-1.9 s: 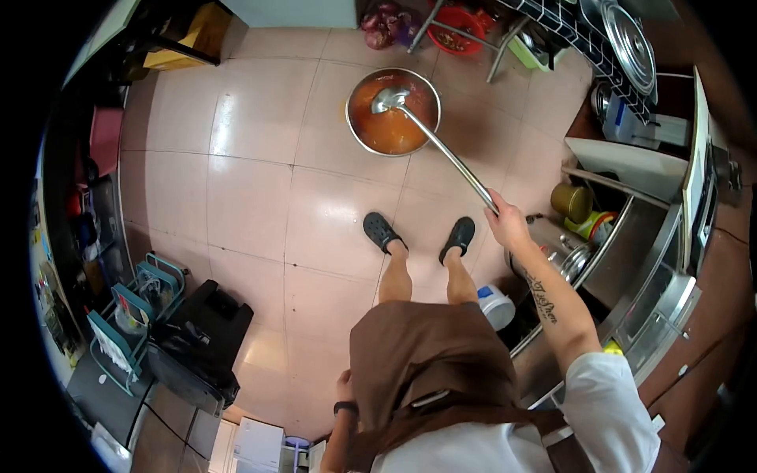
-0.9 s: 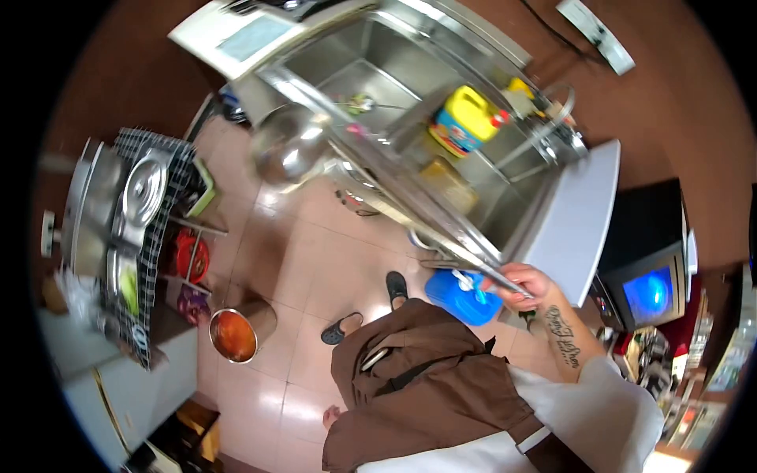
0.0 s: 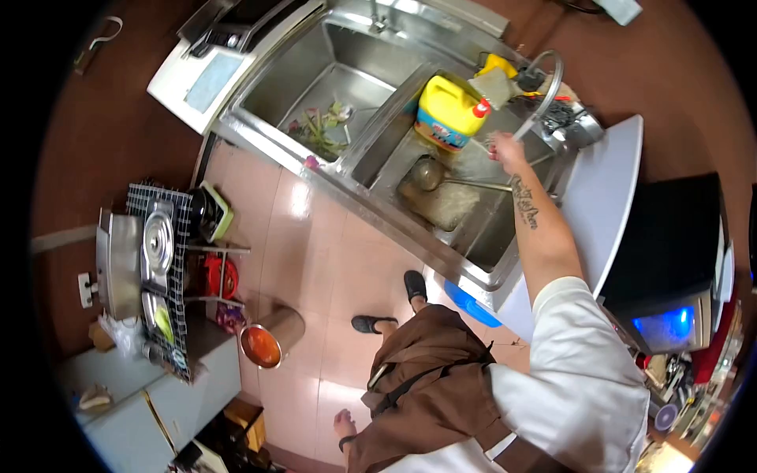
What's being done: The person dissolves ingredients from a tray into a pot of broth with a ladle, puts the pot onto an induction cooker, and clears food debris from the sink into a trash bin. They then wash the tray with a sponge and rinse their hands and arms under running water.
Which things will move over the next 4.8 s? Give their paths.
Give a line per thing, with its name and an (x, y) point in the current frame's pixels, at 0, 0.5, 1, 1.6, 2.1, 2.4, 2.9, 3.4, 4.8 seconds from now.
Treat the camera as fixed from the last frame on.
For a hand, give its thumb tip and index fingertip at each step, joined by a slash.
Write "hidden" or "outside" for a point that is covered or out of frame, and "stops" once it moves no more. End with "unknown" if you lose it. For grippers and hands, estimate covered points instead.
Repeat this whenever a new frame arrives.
steel stockpot: (270, 339) (270, 339) (270, 339) (270, 339) (270, 339) (270, 339) (281, 318) (273, 335) (133, 64)
round steel pot lid: (157, 242) (157, 242) (157, 242) (157, 247) (227, 345) (259, 349) (271, 329) (268, 339) (135, 58)
left hand: (344, 411)/(344, 408) (352, 413)/(353, 412) (344, 420)/(346, 419) (308, 427)/(312, 425) (309, 400)/(312, 397) (304, 393)/(306, 390) (283, 363)/(286, 359) (278, 369)/(278, 366) (104, 76)/(108, 78)
right hand: (498, 138)/(497, 144) (472, 149)/(479, 161) (330, 215)/(332, 186) (157, 246)/(154, 243) (222, 350)/(218, 352) (256, 356)/(254, 356) (241, 317)/(246, 316) (243, 321)/(246, 322) (160, 7)/(163, 9)

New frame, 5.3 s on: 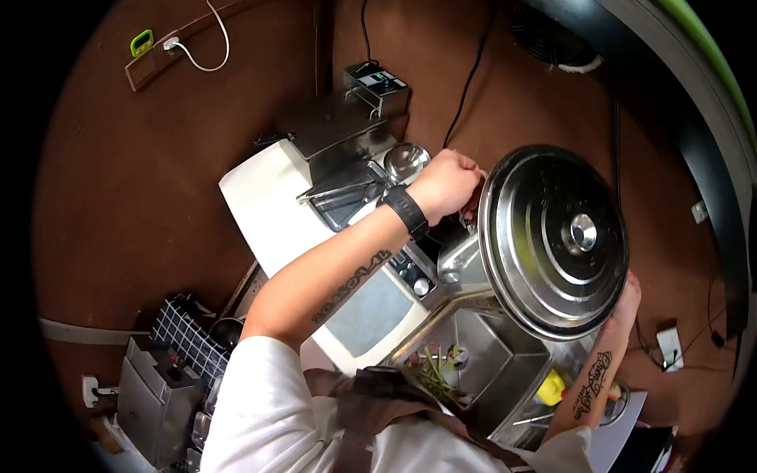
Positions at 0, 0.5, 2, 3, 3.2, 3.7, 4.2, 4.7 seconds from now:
steel stockpot: (532, 248) (516, 223) (467, 204) stops
round steel pot lid: (556, 241) (541, 202) (505, 134) stops
left hand: (480, 174)/(491, 189) (465, 152)/(475, 160) (320, 321)/(325, 321) (363, 276)/(368, 261) (362, 276)/(364, 262) (325, 334)/(328, 330) (303, 347)/(304, 345) (304, 351)/(304, 349)
right hand: (616, 267)/(612, 259) (599, 227)/(595, 223) (395, 303)/(404, 281) (410, 342)/(420, 328) (408, 343)/(418, 328) (418, 313)/(429, 295) stops

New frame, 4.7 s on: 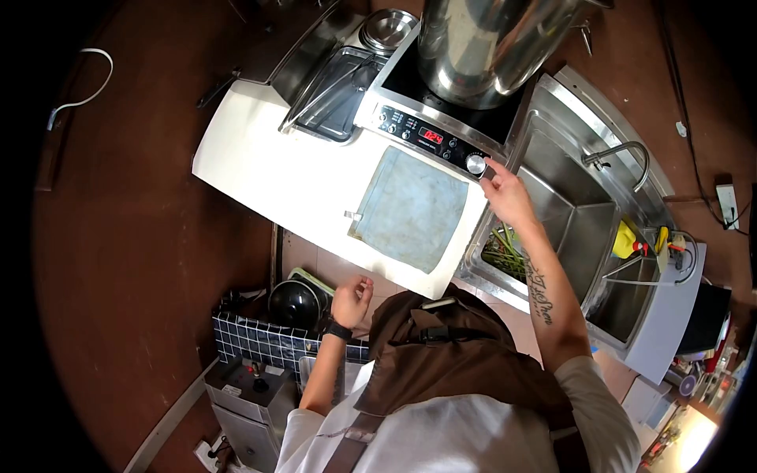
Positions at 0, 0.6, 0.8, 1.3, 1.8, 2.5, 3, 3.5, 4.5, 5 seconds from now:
long steel ladle: hidden hidden hidden (631, 288) (631, 288) (631, 288) (631, 288) (637, 282) (648, 297) (633, 321)
left hand: (371, 286)/(369, 283) (392, 281)/(392, 276) (424, 287)/(426, 282) (601, 305)/(597, 308) (657, 280)/(651, 287) (660, 277)/(656, 269) (645, 276)/(638, 273) (635, 287)/(629, 288) (629, 283)/(629, 285) (634, 303)/(635, 301)
right hand: (483, 183)/(486, 163) (485, 208)/(489, 181) (532, 258)/(531, 243) (653, 285)/(651, 284) (643, 288)/(639, 287) (656, 273)/(652, 273) (641, 274)/(637, 277) (653, 272)/(649, 271) (659, 301)/(659, 299) (656, 347)/(648, 339)

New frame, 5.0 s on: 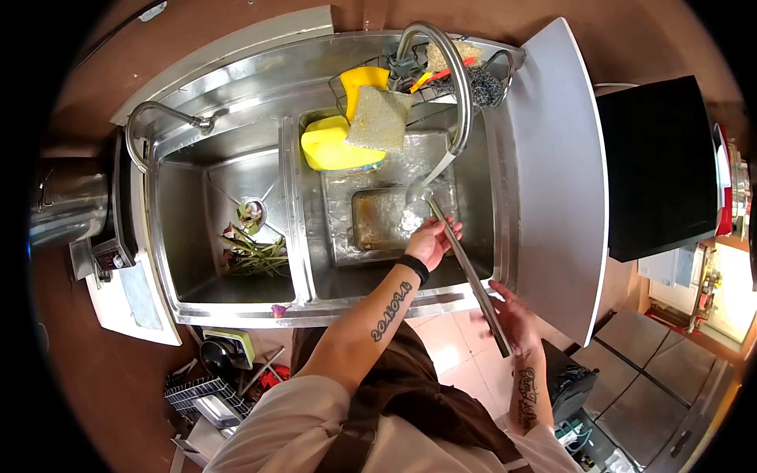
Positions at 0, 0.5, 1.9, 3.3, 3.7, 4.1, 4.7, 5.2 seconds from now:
long steel ladle: (457, 251) (480, 249) (499, 385) outside outside outside outside hidden
left hand: (442, 219)/(446, 214) (415, 143)/(419, 132) (376, 355)/(380, 347) (521, 443)/(520, 440) (529, 455)/(529, 454) (509, 466)/(508, 464) (502, 468)/(500, 465) (554, 416)/(548, 409)
right hand: (500, 306)/(491, 283) (492, 339)/(501, 312) (469, 386)/(472, 384) outside outside outside (534, 469)/(536, 467) (556, 427)/(554, 427)

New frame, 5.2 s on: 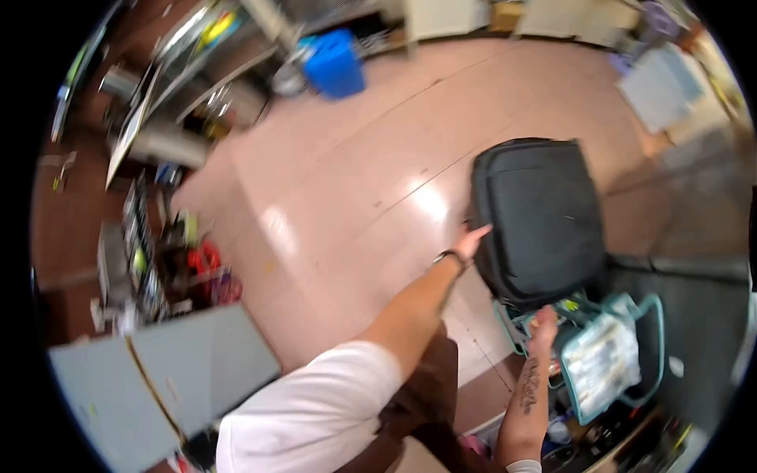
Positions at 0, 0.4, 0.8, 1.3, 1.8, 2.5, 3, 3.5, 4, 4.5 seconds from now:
black trash bin: (538, 222) (521, 207) (370, 139) (246, 104) (232, 110) (197, 63) stops
left hand: (487, 229)/(478, 227) (447, 195)/(456, 206) (291, 153)/(301, 160) (203, 120)/(213, 125) (195, 120)/(202, 129) (173, 78)/(176, 72) (193, 80)/(195, 78) (192, 89)/(194, 85) (184, 98)/(187, 94) (180, 109)/(183, 113)
right hand: (547, 309)/(543, 312) (538, 279)/(528, 278) (368, 181)/(366, 190) (237, 120)/(245, 126) (215, 140)/(221, 145) (170, 148)/(173, 150) (176, 70)/(179, 69) (194, 86)/(196, 85) (200, 92)/(209, 87) (183, 104)/(193, 103)

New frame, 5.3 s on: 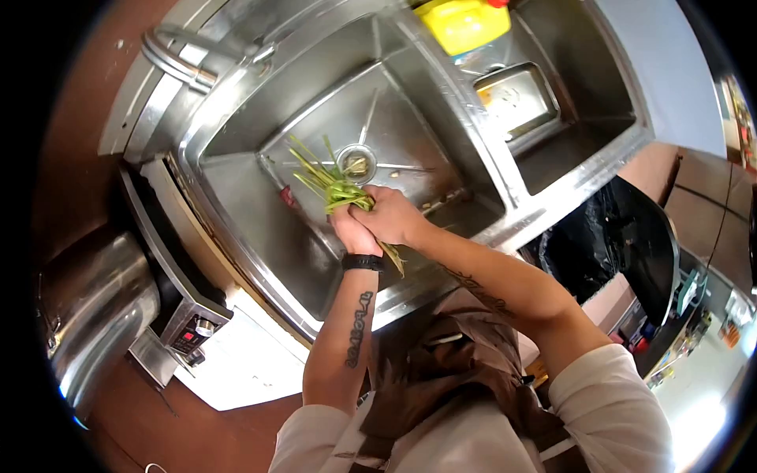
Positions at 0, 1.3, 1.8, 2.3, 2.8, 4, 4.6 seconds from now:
small pile of vegetable peels: hidden (369, 207) (369, 207) (368, 206) (370, 216) (383, 229) (373, 228)
left hand: (344, 199)/(353, 190) (572, 258)/(570, 255) (348, 180)/(330, 168) (343, 188)/(338, 175) (359, 226)/(357, 219) (357, 227)/(348, 223) (370, 234)/(360, 223)
right hand: (355, 211)/(364, 203) (590, 248)/(588, 243) (389, 168)/(389, 165) (355, 168)/(357, 166) (373, 196)/(372, 194) (420, 183)/(422, 174) (378, 217)/(375, 211)

